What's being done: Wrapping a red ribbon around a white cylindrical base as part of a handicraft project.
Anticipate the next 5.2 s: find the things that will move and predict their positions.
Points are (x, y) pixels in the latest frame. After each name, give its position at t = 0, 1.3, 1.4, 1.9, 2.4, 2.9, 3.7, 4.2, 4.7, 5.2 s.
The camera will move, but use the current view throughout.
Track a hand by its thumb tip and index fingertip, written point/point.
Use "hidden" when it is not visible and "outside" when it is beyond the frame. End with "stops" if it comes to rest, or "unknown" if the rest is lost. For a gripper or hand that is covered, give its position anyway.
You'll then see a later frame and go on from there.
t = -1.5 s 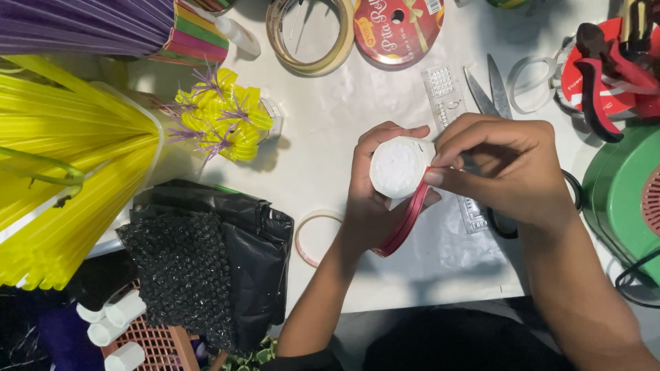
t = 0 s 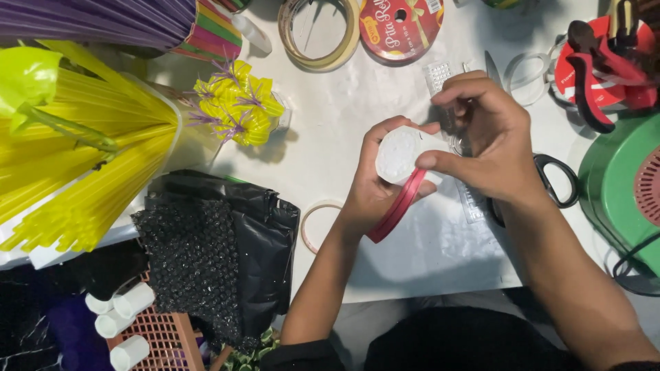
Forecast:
white cylindrical base: (408, 156) (418, 159) (414, 166) (396, 148) (389, 139) (391, 139) (394, 137) (396, 140) (401, 140) (411, 143)
red ribbon strip: (399, 206) (420, 186) (412, 196) (394, 173) (404, 175) (409, 178) (414, 184) stops
left hand: (436, 186)/(414, 124) (414, 192)/(393, 113) (409, 191)/(392, 128) (409, 172)/(372, 136) (414, 166)/(375, 142) (415, 166)/(369, 144) (418, 164)/(386, 138) (420, 174)/(383, 137) (422, 179)/(387, 137) (406, 187)/(396, 137)
right hand: (423, 162)/(441, 102) (428, 194)/(433, 124) (427, 198)/(427, 133) (433, 196)/(447, 173) (423, 191)/(430, 190) (429, 193)/(435, 192) (431, 194)/(439, 193) (424, 188)/(431, 192) (422, 187)/(429, 192) (427, 191)/(433, 192)

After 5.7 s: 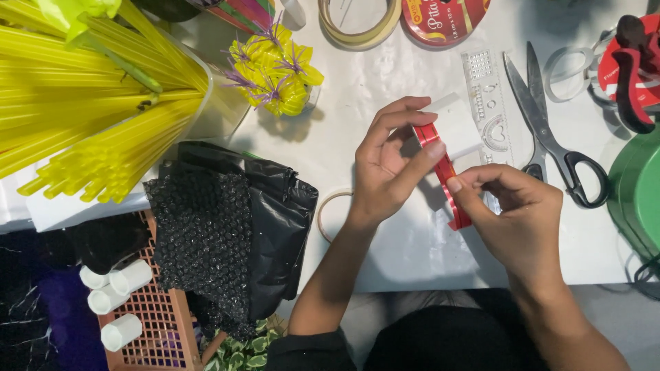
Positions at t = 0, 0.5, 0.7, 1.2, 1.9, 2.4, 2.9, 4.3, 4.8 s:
white cylindrical base: (448, 129) (446, 131) (443, 131) (444, 134) (443, 136) (446, 148) (451, 173) (436, 152) (429, 148)
red ribbon strip: (444, 170) (442, 171) (439, 169) (437, 169) (436, 170) (442, 174) (464, 199) (460, 172) (461, 173)
left hand: (438, 149)/(431, 123) (425, 136)/(428, 120) (423, 132)/(425, 118) (420, 130)/(425, 122) (423, 136)/(423, 117) (424, 149)/(429, 111) (442, 190)/(452, 145) (444, 169)/(437, 111) (445, 170)/(432, 106)
right hand: (450, 181)/(457, 184) (451, 181)/(455, 183) (449, 180)/(454, 180) (445, 179)/(449, 179) (446, 180)/(449, 181) (455, 190)/(461, 193) (495, 200)/(500, 207) (487, 173)/(485, 175) (482, 173)/(472, 171)

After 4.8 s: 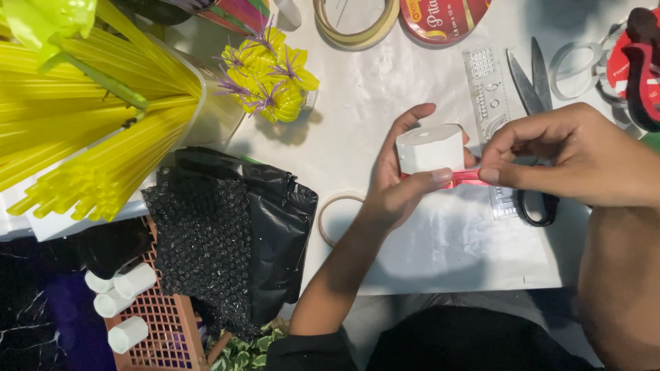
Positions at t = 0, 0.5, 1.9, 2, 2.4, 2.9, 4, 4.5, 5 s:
white cylindrical base: (431, 154) (455, 163) (449, 165) (443, 164) (437, 165) (436, 166) (437, 160) (446, 165) (446, 168)
red ribbon strip: (464, 178) (474, 186) (476, 187) (472, 189) (461, 192) (460, 190) (472, 187) (472, 188) (465, 191)
left hand: (448, 177)/(434, 109) (448, 197)/(456, 111) (460, 189)/(453, 134) (459, 186)/(444, 141) (448, 183)/(439, 141) (447, 180)/(442, 139) (458, 174)/(441, 136) (456, 196)/(451, 138) (460, 204)/(451, 141)
right hand: (486, 178)/(476, 176) (513, 174)/(509, 174) (495, 184)/(487, 188) (489, 187)/(483, 192) (483, 190)/(475, 195) (487, 190)/(474, 183) (498, 189)/(491, 188) (501, 188)/(493, 187) (492, 192)/(484, 185)

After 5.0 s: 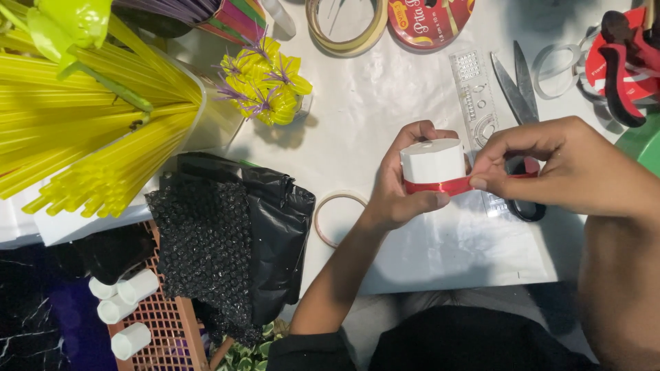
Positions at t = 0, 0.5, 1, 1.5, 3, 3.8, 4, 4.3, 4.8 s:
red ribbon strip: (453, 187) (451, 187) (453, 187) (452, 188) (455, 188) (456, 200) (457, 201) (457, 197) (458, 188)
left hand: (447, 198)/(438, 140) (451, 195)/(437, 141) (434, 189)/(438, 139) (440, 193)/(440, 137) (446, 195)/(430, 145) (451, 207)/(444, 133) (454, 209)/(448, 136) (458, 192)/(436, 140) (456, 179)/(448, 128)
right hand: (479, 187)/(472, 181) (475, 190)/(467, 183) (479, 187)/(469, 179) (476, 188)/(470, 181) (459, 192)/(464, 184) (465, 202)/(477, 180) (464, 203)/(475, 181) (466, 190)/(471, 171) (473, 193)/(469, 167)

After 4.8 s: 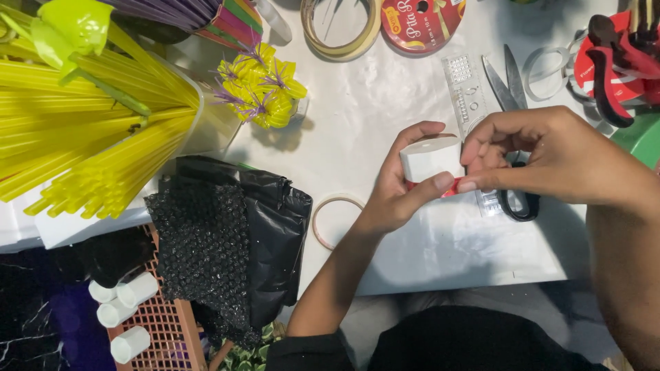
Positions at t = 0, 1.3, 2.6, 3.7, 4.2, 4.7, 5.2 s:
red ribbon strip: (452, 189) (448, 186) (449, 185) (460, 185) (468, 172) (453, 183) (453, 177)
left hand: (449, 180)/(441, 129) (437, 178)/(436, 126) (438, 176)/(437, 125) (459, 197)/(448, 137) (451, 173)/(435, 121) (442, 175)/(433, 124) (436, 167)/(429, 126)
right hand: (466, 193)/(462, 168) (465, 186)/(467, 164) (467, 185)/(467, 163) (469, 192)/(466, 171) (473, 180)/(462, 158) (472, 189)/(465, 187) (472, 173)/(471, 178)

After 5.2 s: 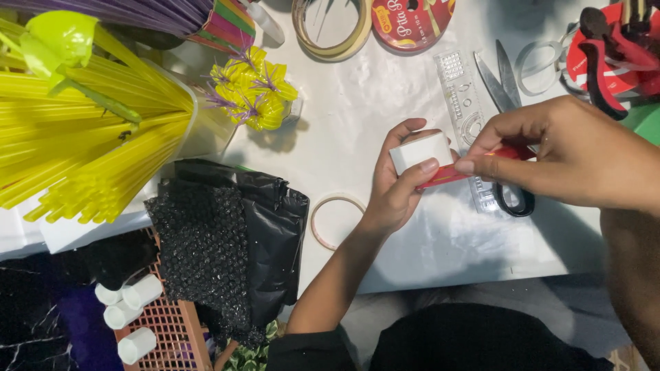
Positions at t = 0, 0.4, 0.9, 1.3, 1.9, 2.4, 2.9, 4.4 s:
red ribbon strip: (449, 174) (443, 177) (442, 179) (439, 181) (437, 185) (443, 189) (455, 181) (481, 182)
left hand: (431, 164)/(424, 123) (426, 167)/(425, 123) (425, 169)/(427, 123) (446, 192)/(428, 124) (457, 197)/(429, 127) (442, 202)/(429, 127) (449, 189)/(431, 131) (457, 191)/(432, 131)
right hand: (467, 170)/(466, 175) (461, 173)/(461, 174) (458, 174)/(462, 177) (455, 178)/(459, 178) (456, 180)/(459, 181) (458, 188)/(461, 187) (459, 188)/(463, 188) (472, 202)/(465, 164)

